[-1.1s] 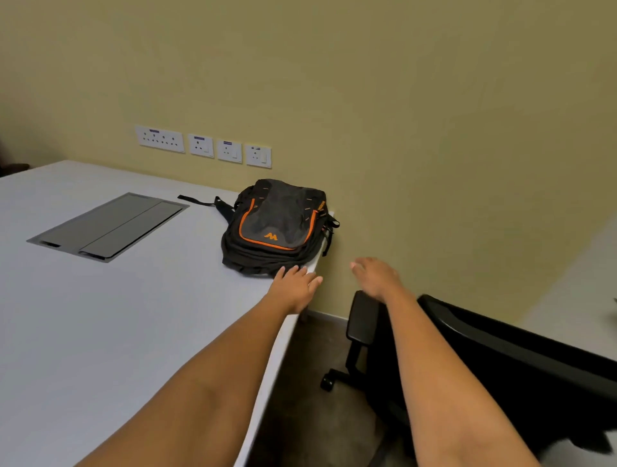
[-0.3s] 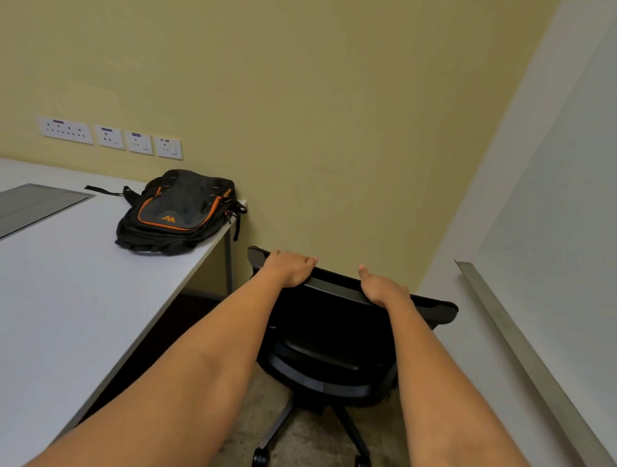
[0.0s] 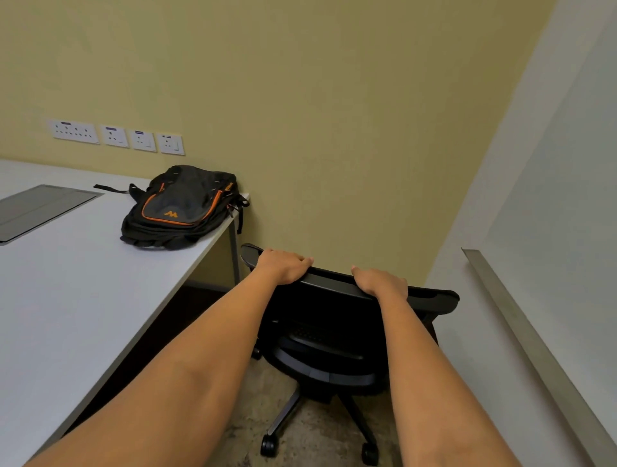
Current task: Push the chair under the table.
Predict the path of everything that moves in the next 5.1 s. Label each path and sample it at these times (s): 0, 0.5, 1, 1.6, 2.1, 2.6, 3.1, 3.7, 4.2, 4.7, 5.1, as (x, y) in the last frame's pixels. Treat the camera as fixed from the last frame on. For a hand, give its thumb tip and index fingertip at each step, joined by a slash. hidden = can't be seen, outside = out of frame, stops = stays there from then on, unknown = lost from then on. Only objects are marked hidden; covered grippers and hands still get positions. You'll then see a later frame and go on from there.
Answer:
black wheeled office chair: (330, 329) (337, 330) (335, 360) outside outside outside outside outside (314, 391) (272, 331) (258, 295)
left hand: (312, 257)/(303, 261) (323, 267)/(308, 273) (324, 289)/(303, 292) (349, 396)/(314, 393) (340, 426)/(305, 441) (316, 420)/(287, 448) (334, 422)/(306, 456) (316, 386)/(287, 413) (264, 324)/(253, 355) (225, 281)/(231, 303) (215, 252)/(219, 273)
right hand: (357, 264)/(369, 278) (365, 273)/(373, 286) (368, 294)/(374, 310) (413, 388)/(431, 418) (384, 409)/(383, 419) (353, 423)/(355, 413) (419, 421)/(421, 443) (387, 375)/(411, 409) (319, 305)/(322, 322) (271, 255)/(272, 271) (254, 230)/(260, 244)

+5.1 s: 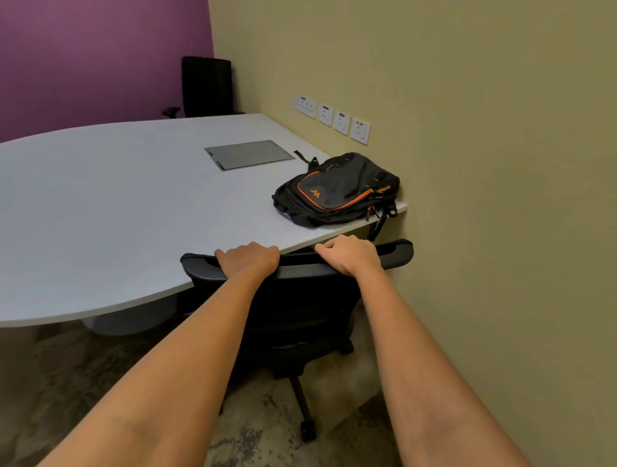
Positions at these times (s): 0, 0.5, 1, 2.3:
black wheeled office chair: (297, 310) (329, 279) (321, 251) (342, 247)
left hand: (265, 243)/(257, 264) (290, 225)/(289, 244) (281, 204)/(280, 221) (310, 209)/(296, 202)
right hand: (321, 243)/(325, 261) (338, 217)/(344, 234) (324, 196)/(325, 212) (348, 193)/(343, 206)

